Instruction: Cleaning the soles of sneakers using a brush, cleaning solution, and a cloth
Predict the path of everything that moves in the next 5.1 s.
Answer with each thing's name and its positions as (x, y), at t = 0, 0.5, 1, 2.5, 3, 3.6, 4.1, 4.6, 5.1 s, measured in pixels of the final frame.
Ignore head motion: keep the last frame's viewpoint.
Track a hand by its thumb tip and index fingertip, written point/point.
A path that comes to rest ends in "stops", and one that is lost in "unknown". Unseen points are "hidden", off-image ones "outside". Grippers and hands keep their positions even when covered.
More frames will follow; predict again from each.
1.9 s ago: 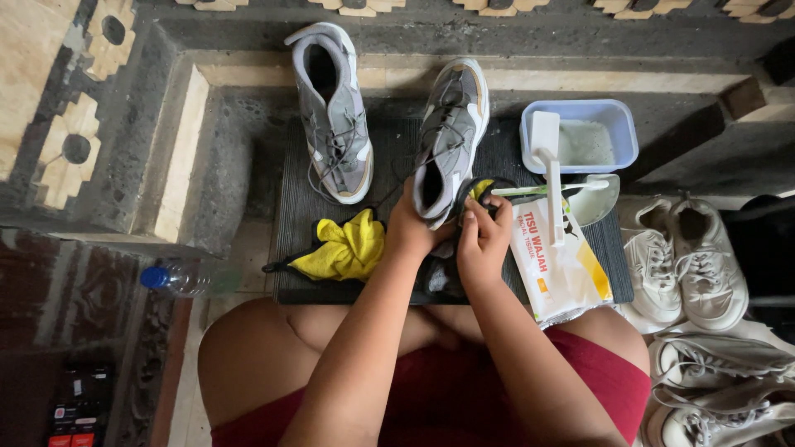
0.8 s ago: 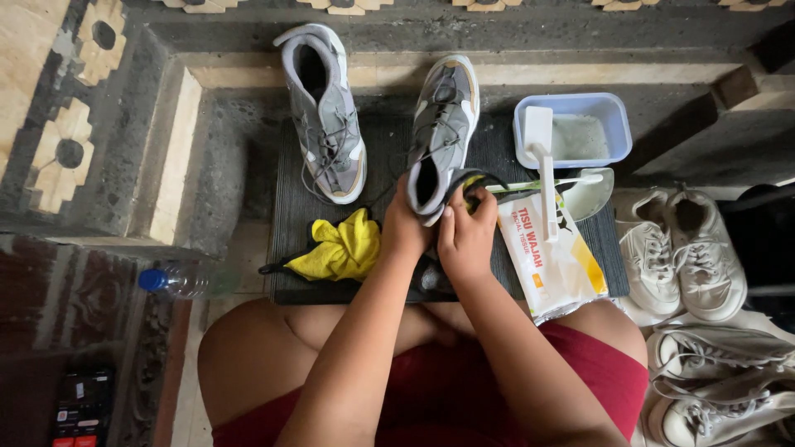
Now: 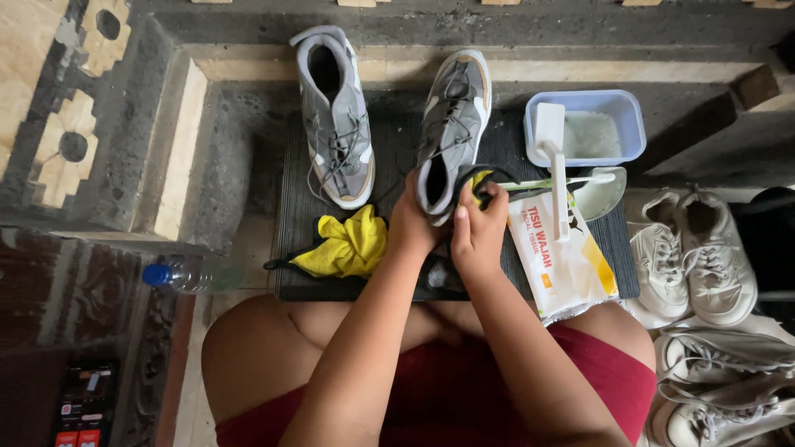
gray and yellow microfiber cloth: (470, 194) (468, 196) (470, 196) (465, 213) stops
right hand: (466, 211)/(462, 181) (461, 217)/(459, 185) (470, 212)/(466, 187) (487, 203)/(478, 178) (489, 201)/(481, 180) (493, 200)/(473, 196) (482, 199)/(486, 172) (472, 205)/(467, 181) (471, 212)/(469, 181)

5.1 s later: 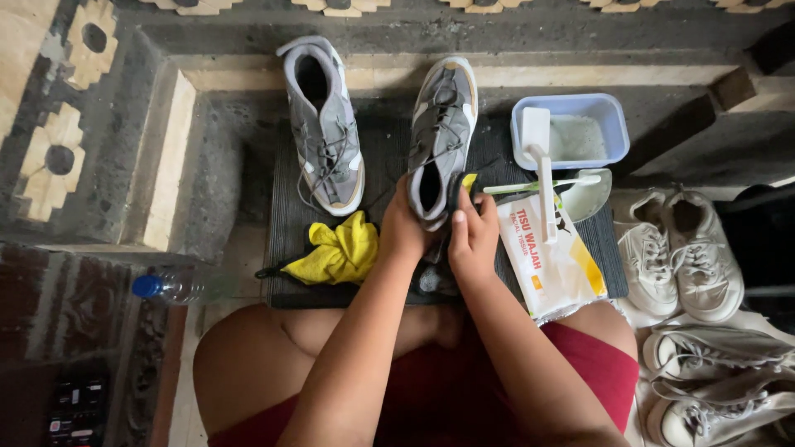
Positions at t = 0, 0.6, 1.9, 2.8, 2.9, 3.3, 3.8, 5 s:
gray and yellow microfiber cloth: (453, 211) (450, 220) (456, 221) (458, 206) (459, 208) (457, 207) (452, 218) (443, 240)
left hand: (448, 213)/(415, 172) (449, 208)/(415, 171) (440, 205)/(413, 175) (438, 205)/(417, 177) (440, 203)/(417, 175) (441, 200)/(418, 173) (438, 189)/(423, 163) (407, 184)/(397, 167)
right hand: (462, 215)/(459, 184) (476, 209)/(460, 218) (486, 202)/(488, 180) (459, 201)/(474, 169) (459, 202)/(473, 170) (459, 203)/(472, 172) (458, 208)/(464, 182) (457, 207)/(458, 177)

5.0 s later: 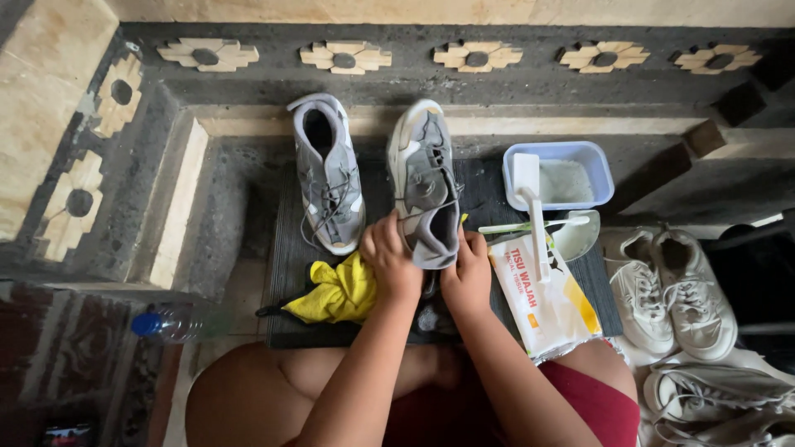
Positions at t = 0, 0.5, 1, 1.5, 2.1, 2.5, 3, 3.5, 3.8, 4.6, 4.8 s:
gray and white sneaker: (424, 184) (401, 174) (413, 175) (411, 172) (401, 175) (397, 177) (395, 183) (397, 181) (406, 184) (416, 177) (410, 174)
gray and yellow microfiber cloth: (440, 281) (444, 262) (443, 265) (461, 240) (463, 236) (437, 271) (441, 280) (437, 298) (467, 269) (439, 229) (433, 188)
left hand: (405, 228)/(395, 211) (393, 230)/(388, 223) (405, 235)/(382, 195) (442, 232)/(435, 231) (462, 237)/(437, 210) (416, 258)/(362, 216) (417, 265)/(370, 215) (422, 258)/(368, 214) (416, 254)/(374, 224) (410, 255)/(387, 217) (398, 255)/(385, 211)
right hand: (452, 248)/(453, 220) (439, 252)/(481, 222) (447, 245)/(486, 222) (445, 247)/(486, 223) (440, 254)/(449, 241) (428, 251)/(440, 226) (458, 250)/(490, 229) (447, 275)/(447, 247) (467, 248)/(467, 201) (418, 247)/(419, 208) (410, 196)/(419, 153)

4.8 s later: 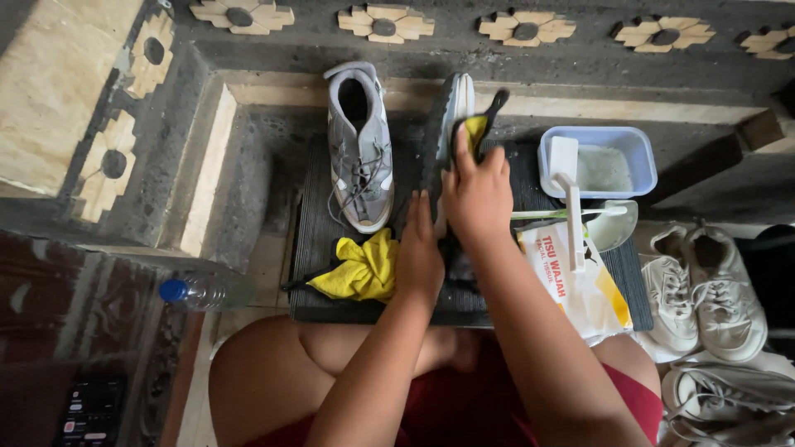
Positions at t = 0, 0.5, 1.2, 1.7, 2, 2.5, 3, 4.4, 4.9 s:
gray and white sneaker: (448, 151) (455, 156) (446, 140) (459, 150) (454, 154) (452, 151) (451, 130) (463, 143) (460, 148)
gray and yellow microfiber cloth: (473, 168) (475, 239) (467, 174) (472, 218) (469, 217) (466, 214) (472, 195) (477, 179) (470, 219)
left hand: (430, 235)/(421, 189) (433, 231)/(423, 192) (433, 230)/(422, 190) (440, 224)/(428, 191) (426, 231)/(421, 191) (422, 234)/(422, 189) (433, 230)/(418, 187) (443, 233)/(417, 195) (450, 210)/(441, 202)
right hand: (449, 175)/(462, 130) (437, 249)/(440, 215) (438, 147)/(463, 109) (435, 205)/(446, 178) (462, 215)/(461, 198) (449, 212)/(480, 180) (421, 180)/(458, 139) (434, 152)/(459, 106) (427, 208)/(448, 167)

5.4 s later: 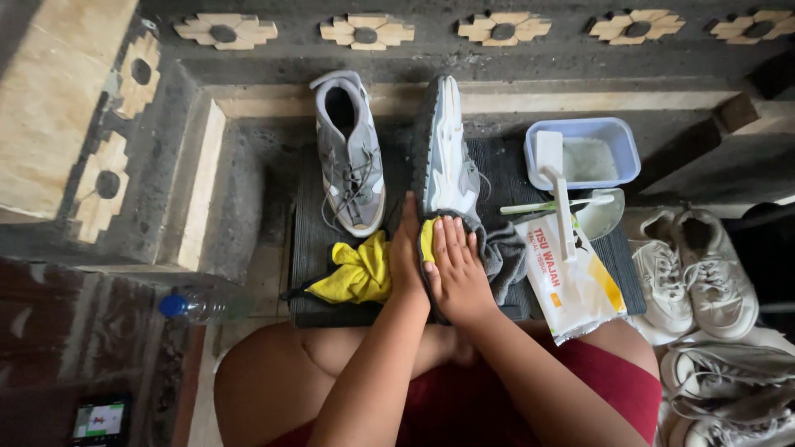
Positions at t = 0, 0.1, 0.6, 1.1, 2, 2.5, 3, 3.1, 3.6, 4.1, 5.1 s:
gray and yellow microfiber cloth: (467, 256) (469, 255) (466, 165) (468, 177) (475, 233) (478, 231) (471, 176) (469, 161) (464, 218) (467, 229) (446, 171)
left hand: (419, 226)/(410, 191) (419, 226)/(411, 192) (437, 231)/(412, 198) (435, 226)/(417, 200) (423, 230)/(412, 195) (439, 239)/(413, 193) (439, 227)/(414, 203) (452, 230)/(417, 196) (432, 223)/(423, 202) (430, 221)/(419, 190) (453, 244)/(421, 234)
right hand: (426, 265)/(436, 225) (427, 263)/(438, 224) (430, 111)/(449, 78) (426, 140)/(455, 103) (429, 240)/(453, 201) (443, 239)/(449, 207) (427, 133)/(450, 93) (429, 112)/(448, 76) (421, 222)/(437, 181) (425, 237)/(442, 197) (436, 105)/(457, 77)

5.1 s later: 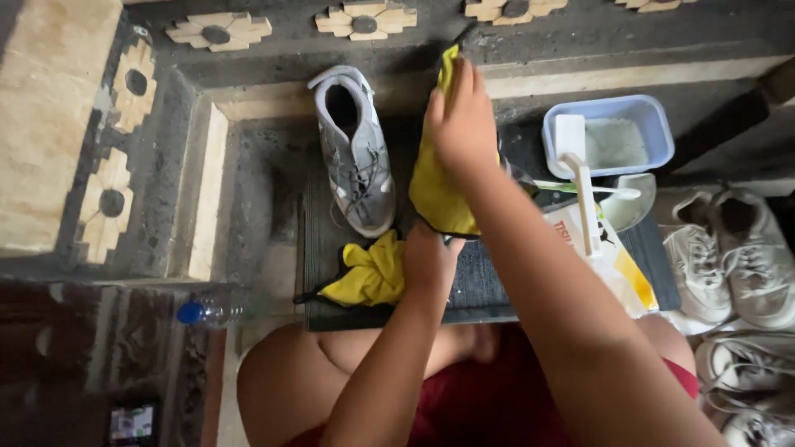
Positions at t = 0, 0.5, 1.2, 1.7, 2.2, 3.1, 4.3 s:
gray and white sneaker: (455, 143) (453, 144) (456, 157) (454, 156) (449, 151) (429, 153) (428, 151)
gray and yellow microfiber cloth: (452, 161) (484, 212) (488, 231) (489, 236) (492, 237) (496, 234) (490, 232)
left hand: (464, 236)/(430, 227) (457, 231)/(443, 193) (445, 221)/(419, 190) (434, 222)/(417, 191) (429, 220)/(412, 193) (407, 222)/(396, 199) (433, 220)/(410, 195)
right hand: (438, 91)/(460, 58) (441, 209)/(460, 166) (446, 232)/(444, 202) (446, 234)/(482, 192) (440, 240)/(485, 193) (505, 229)/(522, 199) (468, 237)/(469, 233)

